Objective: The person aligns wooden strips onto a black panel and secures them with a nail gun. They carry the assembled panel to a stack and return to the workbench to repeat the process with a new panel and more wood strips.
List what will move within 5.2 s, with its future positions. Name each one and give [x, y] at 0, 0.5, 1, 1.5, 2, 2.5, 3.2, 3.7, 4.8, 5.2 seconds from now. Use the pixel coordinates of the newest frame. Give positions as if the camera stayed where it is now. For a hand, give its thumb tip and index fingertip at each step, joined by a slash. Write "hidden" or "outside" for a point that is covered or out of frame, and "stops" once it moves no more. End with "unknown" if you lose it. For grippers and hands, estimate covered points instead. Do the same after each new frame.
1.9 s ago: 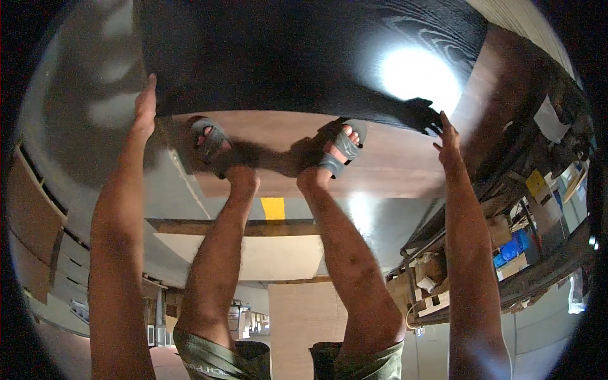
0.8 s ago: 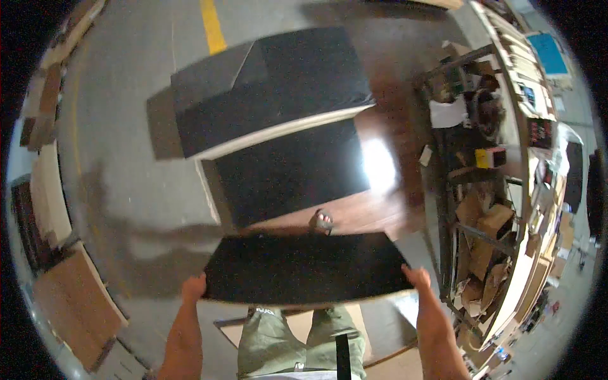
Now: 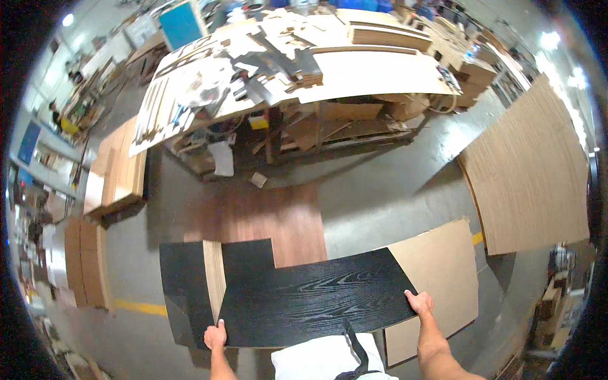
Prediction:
large black wood-grain panel: [315, 298] [358, 247] [375, 193] [397, 145] [400, 118] [393, 104] [385, 96] [385, 98] [392, 88] [404, 68]
left hand: [222, 321]/[216, 331] [249, 217]/[242, 230] [280, 158]/[274, 170] [313, 125]/[309, 137] [323, 112]/[320, 125] [329, 113]/[327, 125] [348, 133]/[345, 136] [344, 133]/[344, 131] [338, 116]/[338, 119] [340, 80]/[347, 84]
right hand: [408, 293]/[419, 300] [431, 297]/[434, 309] [444, 267]/[447, 280] [461, 204]/[459, 216] [461, 151]/[462, 162] [450, 125]/[454, 135] [449, 108]/[450, 112] [452, 110]/[450, 115] [449, 104]/[449, 105] [467, 85]/[468, 86]

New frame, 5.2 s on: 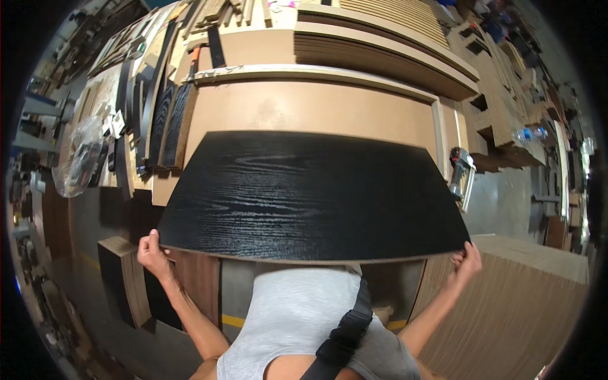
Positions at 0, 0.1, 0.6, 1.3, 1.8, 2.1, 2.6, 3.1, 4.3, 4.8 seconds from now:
large black wood-grain panel: [312, 195] [310, 207] [315, 150] [314, 136] [318, 147] [322, 150] [335, 142] [339, 140] [336, 148] [336, 148]
long black wooden strip: [389, 44] [389, 44] [389, 44] [389, 44] [389, 44] [389, 44] [389, 44] [389, 44] [403, 51] [393, 59]
left hand: [151, 229]/[157, 241] [133, 231]/[141, 244] [148, 140]/[157, 131] [200, 113]/[203, 119] [217, 150]/[206, 148] [233, 154]/[214, 147] [247, 138]/[232, 134] [239, 137]/[233, 134] [372, 69]/[370, 46] [378, 65]/[379, 57]
right hand: [468, 242]/[469, 240] [486, 247]/[487, 244] [499, 175]/[490, 163] [450, 129]/[443, 132] [429, 164]/[429, 169] [411, 206]/[410, 210] [415, 202]/[420, 204] [419, 202]/[418, 201] [389, 191]/[412, 168] unknown

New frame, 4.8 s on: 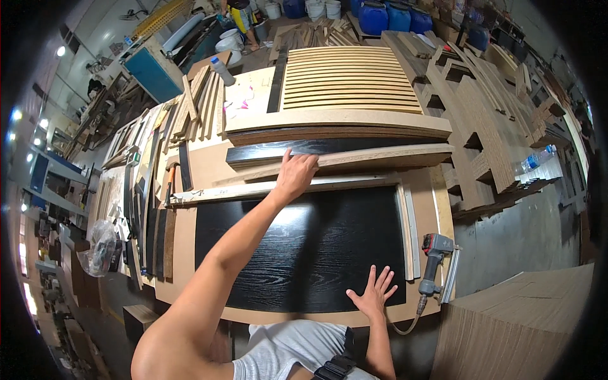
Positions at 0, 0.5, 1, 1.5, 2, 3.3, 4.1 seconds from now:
long black wooden strip: [328, 160] [294, 239] [296, 226] [296, 210] [289, 205] [287, 204] [282, 203]
gray and red pneumatic nail gun: [437, 262] [437, 262] [437, 262] [437, 262] [437, 262] [414, 215] [395, 207]
left hand: [315, 169]/[315, 159] [270, 240]/[263, 243] [271, 230]/[266, 221] [319, 221]/[319, 206] [316, 209]/[315, 193] stops

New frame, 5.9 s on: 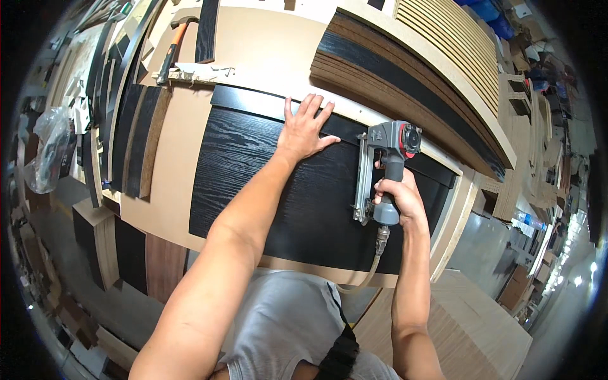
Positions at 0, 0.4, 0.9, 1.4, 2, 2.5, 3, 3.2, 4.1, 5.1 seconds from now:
long black wooden strip: [337, 123] [338, 124] [351, 123] stops
gray and red pneumatic nail gun: [386, 163] [384, 165] [372, 158] [328, 140] [278, 121] [257, 110] [298, 189] [325, 233] [351, 269] [404, 301]
short black wood-grain strip: [125, 138] [125, 138] [125, 138] [125, 138] [125, 138] [125, 138] [125, 138] [129, 132] [146, 131] [419, 211]
short black wood-grain strip: hidden hidden hidden hidden hidden hidden hidden hidden [152, 135] [220, 190]
left hand: [338, 140]/[332, 103] [341, 141]/[336, 104] [240, 103]/[222, 90] [227, 101]/[225, 96] [227, 102]/[228, 96] [229, 101]/[229, 95] [194, 118]/[182, 103] [142, 135]/[125, 125] [162, 145]/[140, 132] [405, 229]/[412, 212]
right hand: [379, 186]/[377, 167] [375, 185]/[374, 167] [362, 181]/[363, 162] [316, 164]/[317, 145] [266, 148]/[269, 129] [246, 138]/[249, 126] [291, 219]/[292, 204] [315, 258]/[316, 242] [337, 288]/[343, 281] [392, 310]/[400, 301]

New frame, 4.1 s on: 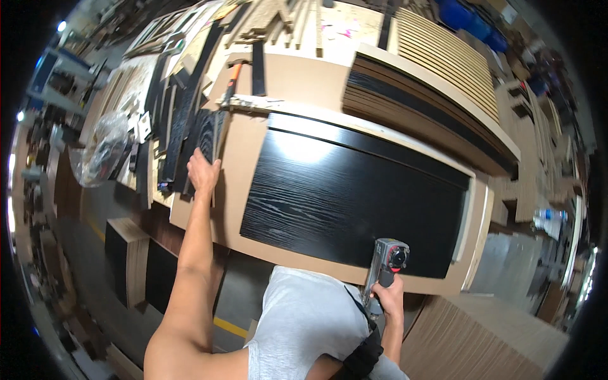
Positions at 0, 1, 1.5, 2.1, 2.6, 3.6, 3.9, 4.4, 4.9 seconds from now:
gray and red pneumatic nail gun: [386, 268] [441, 306] [454, 295] [480, 214] [476, 203] [460, 285] [456, 286] [391, 256] [245, 277]
short black wood-grain strip: [203, 147] [440, 210] [448, 225] [450, 224] [449, 224] [450, 224] [455, 226] stops
short black wood-grain strip: [208, 152] [271, 201] stops
left hand: [216, 162]/[196, 149] [431, 231]/[434, 214] [439, 237]/[448, 214] [444, 239]/[453, 214] [446, 239]/[452, 214] [442, 235]/[452, 206] [448, 243]/[447, 214] [394, 257]/[402, 242] [199, 281]/[239, 260]
right hand: [373, 286]/[379, 279] [428, 314]/[435, 304] [446, 302]/[450, 291] [476, 228]/[473, 216] [472, 216]/[470, 208] [450, 297]/[455, 283] [444, 298]/[448, 286] [396, 290]/[401, 272] [290, 308]/[295, 293]

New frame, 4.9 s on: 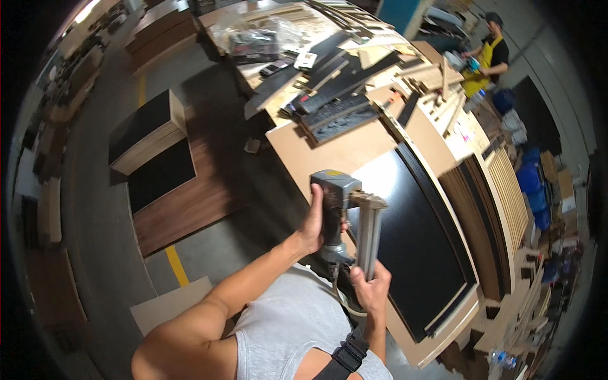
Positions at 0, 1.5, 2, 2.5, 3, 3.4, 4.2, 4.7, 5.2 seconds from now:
gray and red pneumatic nail gun: [344, 217] [157, 162] [162, 176] [160, 163] [172, 134] [166, 168] [177, 172] [231, 180] [286, 205]
yellow strip of nails: hidden hidden hidden hidden [282, 75] [315, 101] [192, 178] [210, 214] [251, 222]
left hand: [311, 186]/[349, 202] [135, 154]/[145, 150] [141, 167]/[151, 164] [148, 150]/[156, 151] [164, 113]/[171, 120] [158, 146]/[165, 152] [172, 163]/[194, 151] [231, 166]/[252, 169] [287, 197]/[308, 197]
right hand: [352, 268]/[357, 262] [288, 108]/[291, 104] [297, 114]/[299, 110] [297, 106]/[296, 104] [287, 73]/[283, 67] [316, 94]/[318, 95] [195, 176]/[191, 166] [216, 210]/[210, 201] [255, 251]/[256, 229]

